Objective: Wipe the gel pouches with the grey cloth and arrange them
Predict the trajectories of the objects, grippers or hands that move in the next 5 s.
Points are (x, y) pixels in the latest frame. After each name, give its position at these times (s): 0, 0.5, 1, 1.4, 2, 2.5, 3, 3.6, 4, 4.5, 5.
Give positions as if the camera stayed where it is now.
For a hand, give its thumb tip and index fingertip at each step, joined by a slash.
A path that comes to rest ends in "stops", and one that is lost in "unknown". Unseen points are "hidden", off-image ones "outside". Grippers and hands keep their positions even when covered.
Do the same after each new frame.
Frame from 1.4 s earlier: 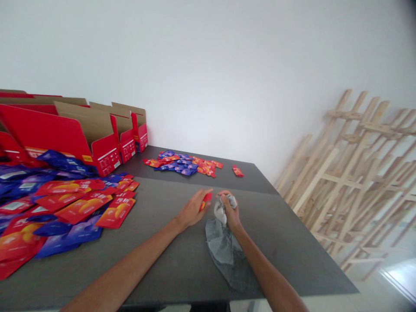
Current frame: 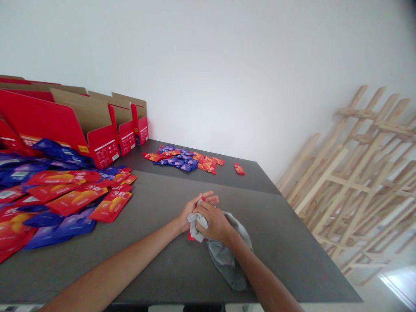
red gel pouch: (194, 224) (198, 227) (199, 226) (196, 210) (201, 198) (204, 202) (201, 197) (204, 196) (207, 209) (206, 207) (205, 196)
left hand: (204, 193)/(212, 192) (206, 197)/(215, 196) (206, 196)/(215, 195) (198, 191)/(204, 190) (197, 189)/(196, 182) (203, 194)/(211, 195) (200, 191)/(210, 197) (202, 192)/(212, 195) (209, 199)/(216, 202) (207, 197)/(215, 200) (202, 192)/(212, 196)
right hand: (198, 225)/(193, 218) (204, 217)/(199, 212) (205, 212)/(201, 206) (188, 241)/(191, 228) (208, 209)/(208, 210) (234, 191)/(230, 195) (202, 224)/(193, 218) (204, 220)/(197, 217) (217, 202)/(212, 199) (213, 205)/(208, 201) (207, 214)/(200, 211)

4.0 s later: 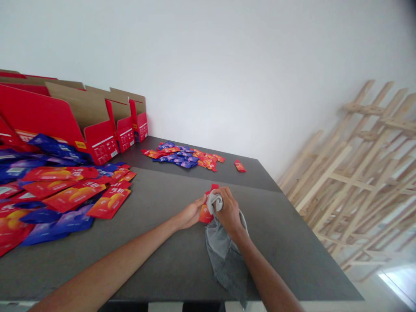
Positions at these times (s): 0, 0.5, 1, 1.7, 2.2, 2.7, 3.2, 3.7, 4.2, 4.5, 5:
grey cloth: (224, 247) (225, 248) (223, 247) (224, 249) (223, 248) (224, 249) (224, 247) (217, 207) (215, 197) (214, 199) (222, 230)
red gel pouch: (207, 206) (206, 205) (205, 193) (150, 180) hidden hidden hidden hidden hidden hidden hidden
red gel pouch: hidden hidden hidden hidden hidden hidden hidden hidden (209, 163) (212, 165) (200, 187)
left hand: (209, 196)/(216, 200) (207, 194)/(215, 198) (202, 189)/(212, 193) (157, 176)/(155, 171) unknown
right hand: (217, 200)/(212, 196) (213, 203)/(208, 199) (207, 211)/(200, 208) (207, 214)/(200, 212) (206, 215)/(198, 212) (205, 216)/(197, 212) (207, 205)/(207, 203) (215, 176)/(217, 170) (215, 171)/(215, 172) (218, 173)/(217, 172) (210, 194)/(208, 195)

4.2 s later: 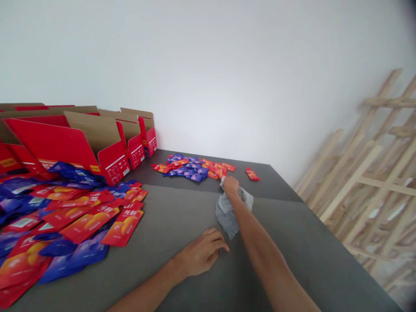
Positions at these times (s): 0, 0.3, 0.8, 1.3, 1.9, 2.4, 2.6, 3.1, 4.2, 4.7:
grey cloth: (229, 210) (228, 212) (242, 250) (245, 271) (247, 266) (240, 252) (244, 263) (242, 264) (244, 273) (243, 274)
red gel pouch: (220, 173) (223, 175) (213, 201) (201, 238) (212, 235) (203, 220) (206, 226) (206, 223) (211, 240) (209, 228)
left hand: (214, 253)/(231, 254) (212, 242)/(222, 248) (201, 221)/(208, 211) (207, 237)/(204, 228) (215, 219)/(217, 221) (204, 210)/(214, 211) (210, 214)/(217, 218) (207, 212)/(215, 223) (212, 218)/(220, 228) (208, 215)/(218, 222)
right hand: (227, 181)/(227, 181) (231, 183)/(229, 182) (225, 208)/(222, 210) (217, 234)/(213, 234) (248, 212)/(241, 206) (207, 247)/(199, 243) (213, 234)/(205, 229) (205, 246)/(199, 242) (215, 229)/(206, 222) (209, 239)/(202, 234)

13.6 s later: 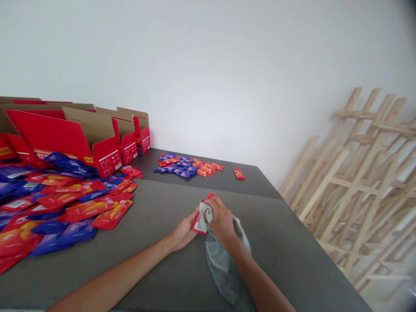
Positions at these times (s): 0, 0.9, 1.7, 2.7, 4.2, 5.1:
grey cloth: (224, 258) (223, 255) (225, 256) (229, 259) (226, 254) (241, 218)
red gel pouch: (202, 217) (194, 203) (198, 216) (198, 232) hidden (133, 173)
left hand: (201, 207)/(208, 212) (192, 200)/(203, 203) (200, 210)/(204, 206) (204, 214)/(207, 217) unknown
right hand: (207, 211)/(202, 207) (197, 225)/(190, 218) (202, 221)/(194, 215) (207, 215)/(202, 210) (205, 218)/(200, 213) (234, 185)/(239, 176)

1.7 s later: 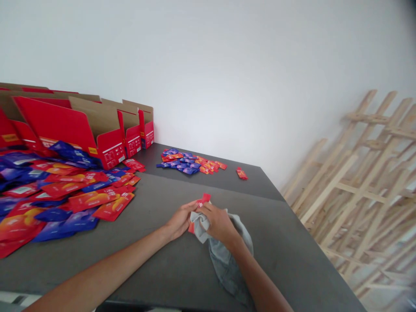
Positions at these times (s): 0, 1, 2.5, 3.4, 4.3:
grey cloth: (225, 254) (228, 257) (226, 252) (242, 217) (236, 207)
red gel pouch: (199, 212) (199, 229) hidden (136, 166) (136, 166)
left hand: (202, 207)/(205, 203) (205, 211)/(208, 215) unknown
right hand: (202, 218)/(195, 211) (208, 212)/(204, 207) (206, 215)/(201, 210) (237, 184)/(241, 175) (240, 180)/(245, 180)

